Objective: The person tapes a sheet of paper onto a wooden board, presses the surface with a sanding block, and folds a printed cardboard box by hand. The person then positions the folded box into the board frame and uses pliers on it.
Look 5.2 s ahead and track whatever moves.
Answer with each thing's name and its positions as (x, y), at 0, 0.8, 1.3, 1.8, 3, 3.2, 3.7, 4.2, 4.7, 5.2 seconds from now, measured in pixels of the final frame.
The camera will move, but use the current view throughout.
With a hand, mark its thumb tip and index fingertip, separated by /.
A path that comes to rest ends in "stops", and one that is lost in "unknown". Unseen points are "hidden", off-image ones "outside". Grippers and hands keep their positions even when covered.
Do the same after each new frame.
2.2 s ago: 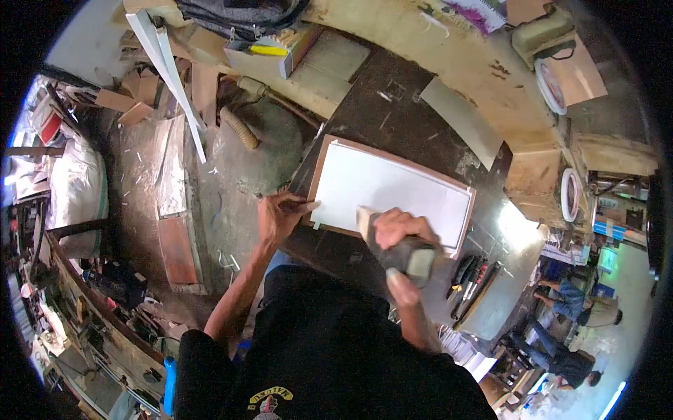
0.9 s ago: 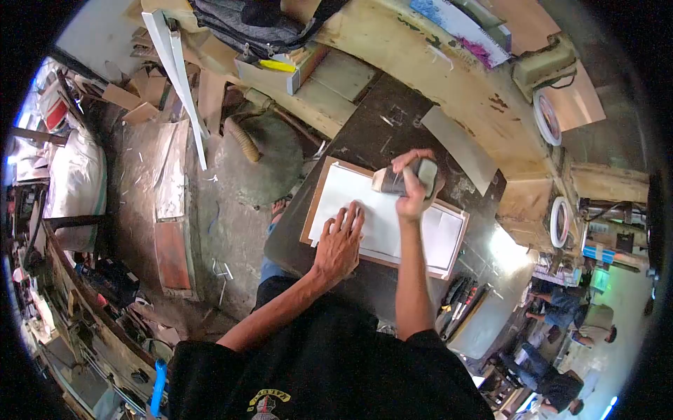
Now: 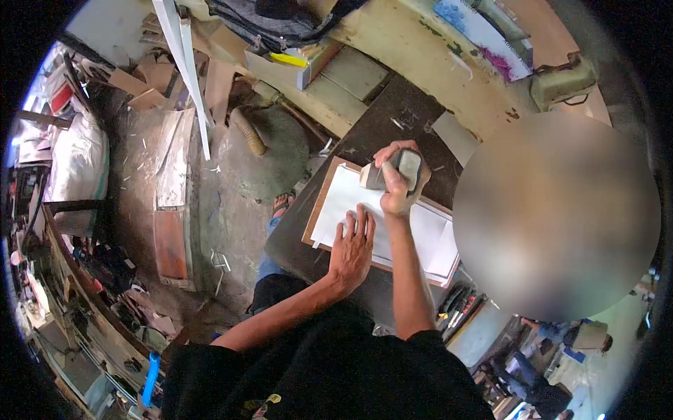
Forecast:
black-wrapped wooden sanding block: (392, 172) (387, 183) (345, 206) (339, 222) (360, 264) (365, 278) (393, 208) (342, 196) (346, 178) (348, 164)
left hand: (363, 240)/(365, 208) (372, 244)/(366, 217) (381, 239)/(371, 215) (398, 239)/(385, 215) (402, 242)/(389, 215) (411, 246)/(391, 218) (399, 240)/(370, 218) (390, 240)/(378, 220) (386, 246)/(368, 219) (392, 241)/(369, 218)
right hand: (381, 156)/(387, 145) (400, 177)/(383, 161) (336, 214)/(328, 202) (320, 238)/(321, 226) (348, 291)/(339, 262) (345, 308)/(334, 289) (422, 214)/(405, 163) (329, 214)/(323, 201) (334, 193)/(333, 183) (332, 174)/(334, 164)

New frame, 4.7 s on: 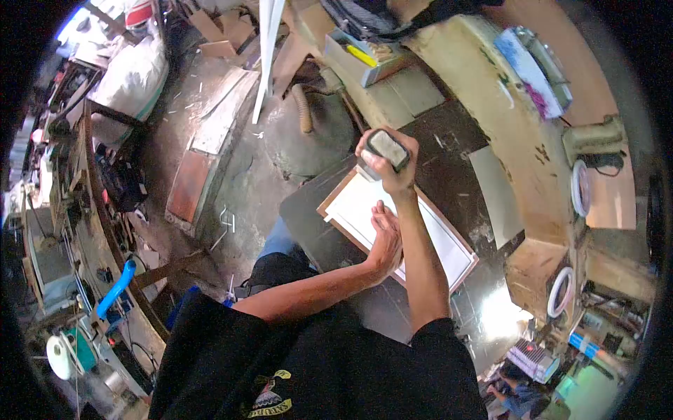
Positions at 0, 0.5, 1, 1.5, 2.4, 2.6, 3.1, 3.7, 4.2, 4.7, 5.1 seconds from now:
black-wrapped wooden sanding block: (382, 154) (385, 146) (397, 133) (405, 142) (466, 320) stops
left hand: (392, 247)/(384, 215) (399, 244)/(386, 214) (402, 241)/(387, 211) (401, 247)/(386, 215) (400, 235)/(416, 206) (414, 229)/(433, 203) (410, 228)/(427, 207) (410, 201)/(438, 188) (407, 181)/(429, 179) (398, 188)/(427, 176) (409, 188)/(434, 182)
right hand: (367, 160)/(369, 152) (371, 147)/(375, 140) (384, 130)/(393, 117) (390, 143)/(413, 122) (474, 291)/(483, 297) (469, 286)/(476, 284) (443, 279)/(453, 271) (420, 231)/(438, 213) (417, 210)/(422, 201) (417, 208)/(422, 202) (413, 206)/(416, 203)

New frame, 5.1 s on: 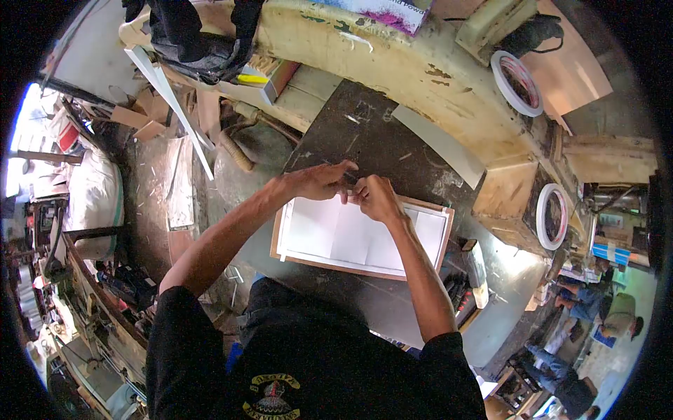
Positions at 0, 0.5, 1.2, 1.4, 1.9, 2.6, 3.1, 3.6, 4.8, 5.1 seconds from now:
red and white printed cardboard box sheet: (361, 231) (361, 231) (358, 230) (359, 229) (358, 229) (365, 233) (367, 233) (368, 237) (346, 324) (352, 310)
left hand: (337, 184)/(360, 163) (352, 188)/(359, 170) (334, 201)/(343, 183) (334, 200)/(338, 191) (323, 204)/(323, 193) (313, 203)/(313, 195) (292, 213)/(294, 203) (290, 210)/(287, 201) (321, 338)/(353, 300) (345, 337)/(348, 300)
right hand: (354, 197)/(357, 192) (352, 199)/(352, 195) (349, 200)/(353, 195) (341, 203)/(349, 195) (338, 205)/(347, 199) (341, 209)/(350, 198) (336, 224)/(343, 215) (346, 221)/(351, 213) (429, 365)/(426, 371) (450, 333)/(426, 344)

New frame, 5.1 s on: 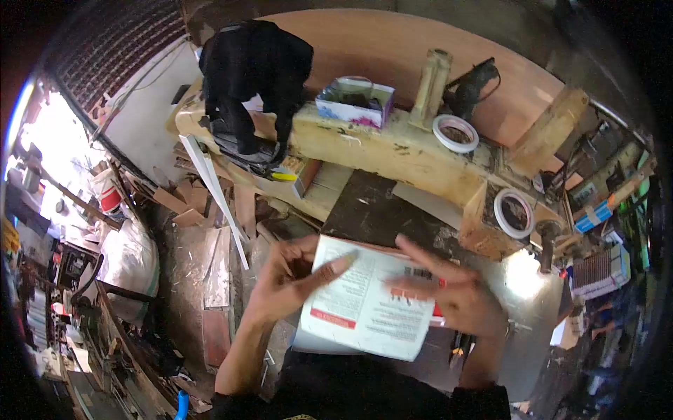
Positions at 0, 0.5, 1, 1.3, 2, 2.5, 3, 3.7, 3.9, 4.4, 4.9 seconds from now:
red and white printed cardboard box sheet: (366, 310) (362, 299) (371, 303) (370, 301) (367, 309) (370, 297) (346, 258) (387, 279) (398, 279) (392, 291) (361, 272)
left hand: (348, 265)/(350, 253) (327, 227)/(325, 219) (339, 229)/(348, 233) (342, 232)/(347, 237) (353, 258)/(351, 254) (329, 217)/(342, 226) (319, 233)/(325, 227) (348, 295)/(355, 273) (350, 296)/(356, 263) (351, 314)/(359, 292) (355, 323)/(343, 301)
right hand: (428, 286)/(398, 269) (392, 261)/(385, 239) (406, 259)/(399, 240) (415, 255)/(408, 236) (417, 264)/(414, 254) (410, 221)/(405, 219) (441, 252)/(428, 222) (447, 249)/(465, 216) (396, 306)/(414, 254) (381, 315)/(389, 257) (393, 322)/(378, 295)

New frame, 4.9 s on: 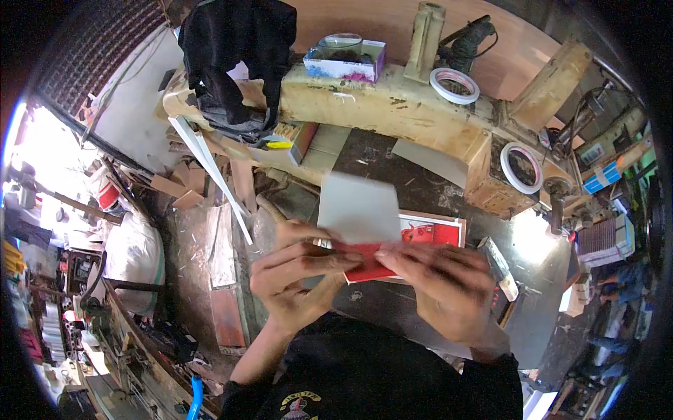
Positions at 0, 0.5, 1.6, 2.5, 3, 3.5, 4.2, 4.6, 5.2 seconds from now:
red and white printed cardboard box sheet: (363, 229) (350, 170) (241, 164) (383, 264) (386, 281) (402, 282) (395, 279) stops
left hand: (360, 288)/(346, 264) (346, 253)/(348, 237) (282, 236)/(253, 214) (357, 279)/(355, 264) (311, 268)/(312, 250) (392, 287)/(397, 257) (395, 284)/(397, 259) (399, 292)/(407, 265) (400, 302)/(407, 267)
right hand: (403, 285)/(384, 254) (402, 292)/(383, 267) (403, 253)/(411, 229) (374, 266)/(376, 266) (433, 287)/(428, 292) (441, 286)/(437, 275) (404, 289)/(416, 268) (408, 294)/(415, 268) (416, 310)/(412, 273)

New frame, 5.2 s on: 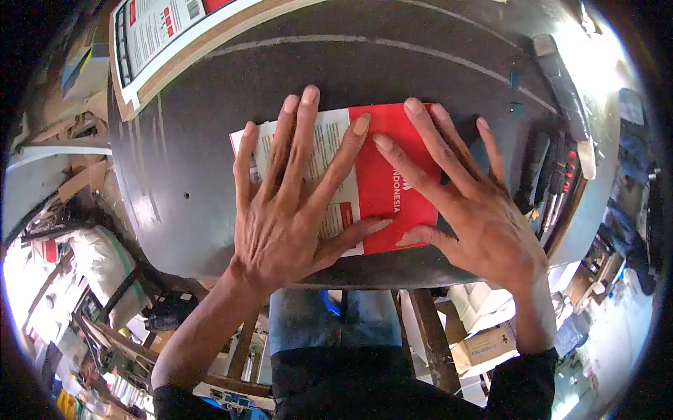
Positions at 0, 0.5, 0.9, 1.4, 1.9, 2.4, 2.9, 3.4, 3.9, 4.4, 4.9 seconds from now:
red and white printed cardboard box sheet: (339, 181) (342, 183) (344, 177) (291, 147) (296, 145) (300, 140) (302, 138) (300, 135) (304, 134) (307, 132) (313, 135)
left hand: (372, 224)/(359, 124) (361, 233)/(364, 182) (356, 231)/(364, 179) (304, 228)/(231, 163) unknown
right hand: (420, 233)/(385, 144) (423, 233)/(384, 116) (411, 238)/(377, 114) (325, 243)/(385, 110) (361, 188)/(401, 94) (389, 114)/(406, 109) (385, 118)/(404, 111) (382, 116)/(403, 113) (385, 113)/(432, 104) (384, 116)/(439, 115) (465, 88)/(451, 88)

